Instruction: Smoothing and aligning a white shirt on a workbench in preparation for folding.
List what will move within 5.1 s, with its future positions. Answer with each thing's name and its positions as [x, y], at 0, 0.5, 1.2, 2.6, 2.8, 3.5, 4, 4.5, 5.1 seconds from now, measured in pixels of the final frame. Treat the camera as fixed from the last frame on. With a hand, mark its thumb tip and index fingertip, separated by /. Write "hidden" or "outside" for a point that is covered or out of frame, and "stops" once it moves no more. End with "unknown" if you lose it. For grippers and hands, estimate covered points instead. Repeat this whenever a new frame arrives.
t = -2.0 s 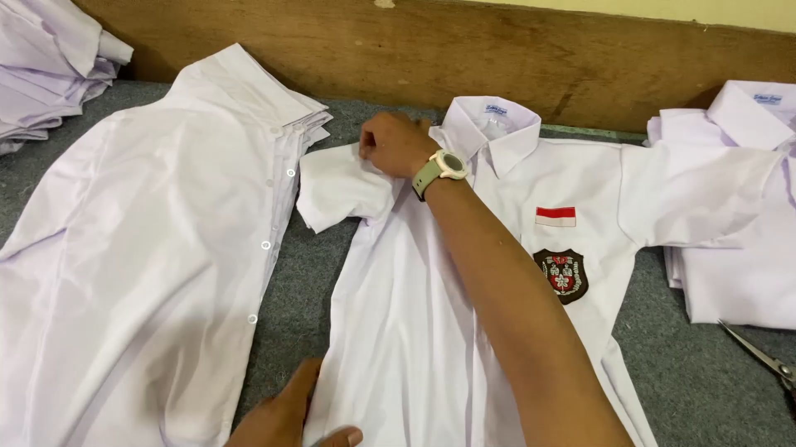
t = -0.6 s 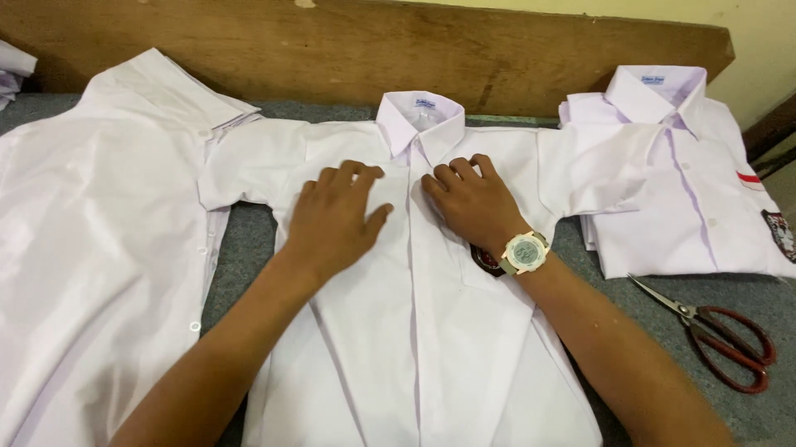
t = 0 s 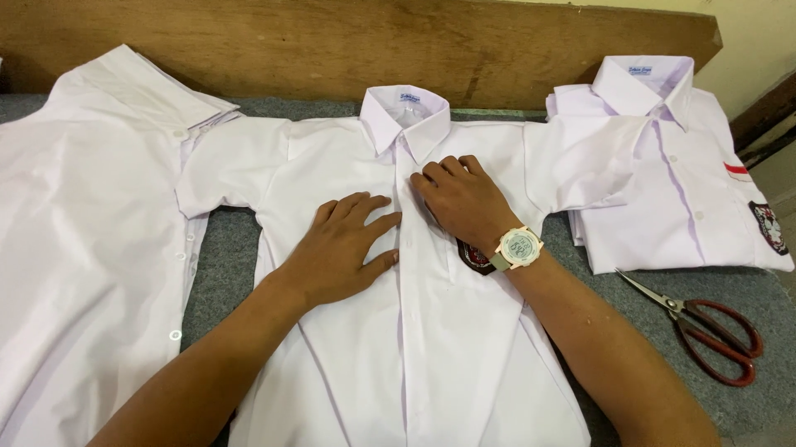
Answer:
left hand: [393, 252]/[398, 221] [422, 322]/[421, 296] [399, 229]/[405, 207] [409, 198]/[411, 188] [410, 198]/[410, 190] [406, 194]/[410, 189] [402, 190]/[409, 189] [405, 188]/[409, 185] [403, 186]/[408, 181]
right hand: [425, 190]/[421, 182] [411, 193]/[404, 178] [418, 201]/[421, 185] [430, 189]/[425, 189] [429, 186]/[425, 189] [417, 192]/[423, 189] [422, 188]/[422, 184] [423, 182]/[418, 180] [428, 181]/[427, 180]

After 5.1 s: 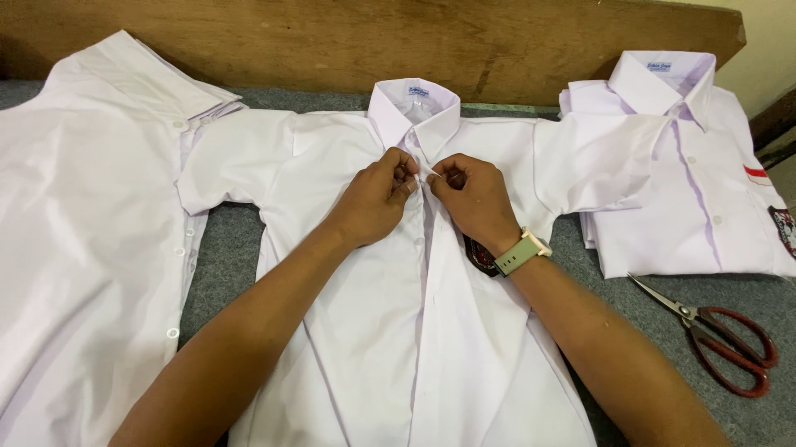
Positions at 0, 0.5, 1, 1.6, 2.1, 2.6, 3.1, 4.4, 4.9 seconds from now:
left hand: [409, 183]/[414, 177] [410, 186]/[411, 175] [408, 188]/[413, 176] [406, 183]/[415, 181] [406, 184]/[416, 179] [406, 187]/[414, 185] [409, 197]/[422, 191] [414, 181]/[418, 183] [414, 193]/[419, 184]
right hand: [435, 178]/[434, 176] [431, 182]/[424, 180] [437, 186]/[424, 183] [430, 189]/[418, 180] [429, 192]/[424, 180] [427, 192]/[427, 185] [422, 183]/[434, 192] [441, 185]/[437, 188] [436, 186]/[431, 181]

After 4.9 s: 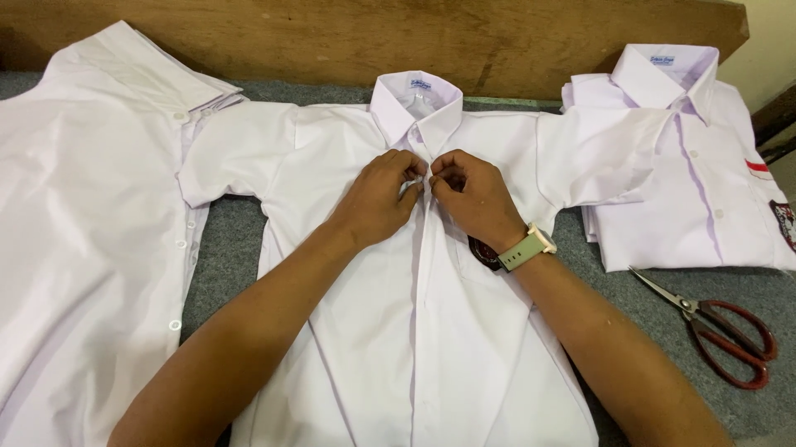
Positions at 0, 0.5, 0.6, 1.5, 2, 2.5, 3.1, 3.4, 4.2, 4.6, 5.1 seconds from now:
left hand: [416, 186]/[420, 177] [414, 185]/[422, 176] [415, 182]/[422, 176] [416, 181]/[421, 169] [415, 186]/[421, 167] [415, 182]/[420, 172] [412, 181]/[419, 167] [412, 178]/[423, 171] [406, 165]/[414, 163] [415, 184]/[418, 165] [416, 184]/[421, 171]

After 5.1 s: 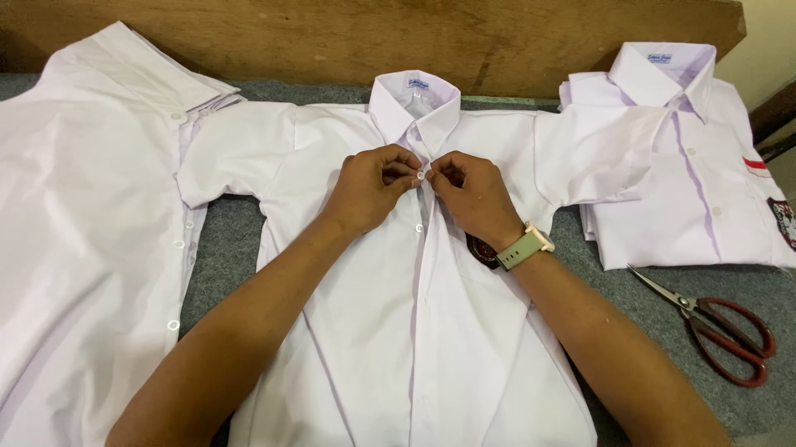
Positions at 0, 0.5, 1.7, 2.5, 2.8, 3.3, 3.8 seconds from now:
left hand: [414, 183]/[420, 170] [416, 182]/[421, 174] [412, 168]/[419, 167] [413, 175]/[402, 157] [412, 173]/[401, 157] [422, 201]/[398, 175] [417, 236]/[407, 204]
right hand: [434, 172]/[428, 175] [439, 175]/[423, 175] [418, 179]/[423, 175] [418, 183]/[426, 178] [423, 179]/[424, 174] [436, 173]/[430, 158] [413, 123]/[414, 117]

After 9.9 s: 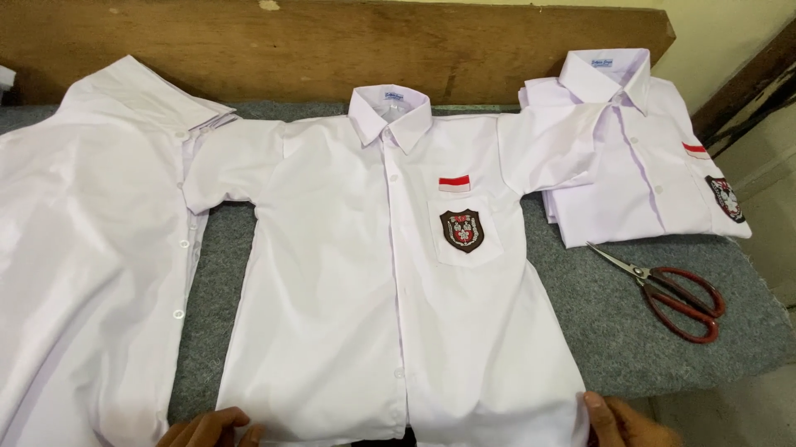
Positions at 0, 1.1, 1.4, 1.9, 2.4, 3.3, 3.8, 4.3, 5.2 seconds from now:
white short-sleeved shirt with badge: [398, 267] [397, 259] [397, 259] [393, 259] [398, 250] [397, 249] [399, 249] stops
left hand: [255, 420]/[242, 422] [404, 226]/[400, 176] [401, 221]/[385, 178] [335, 150]/[324, 128] [239, 111]/[238, 107] [387, 236]/[386, 247] [394, 253]/[392, 267] [372, 223]/[378, 220] [385, 210]/[385, 207]
right hand: [594, 393]/[585, 400] [533, 270]/[550, 292] [545, 284]/[565, 300] [517, 168]/[527, 162] [534, 110]/[539, 107] [378, 123]/[380, 115] [376, 126]/[385, 107] [388, 206]/[404, 214] [395, 202]/[399, 206]

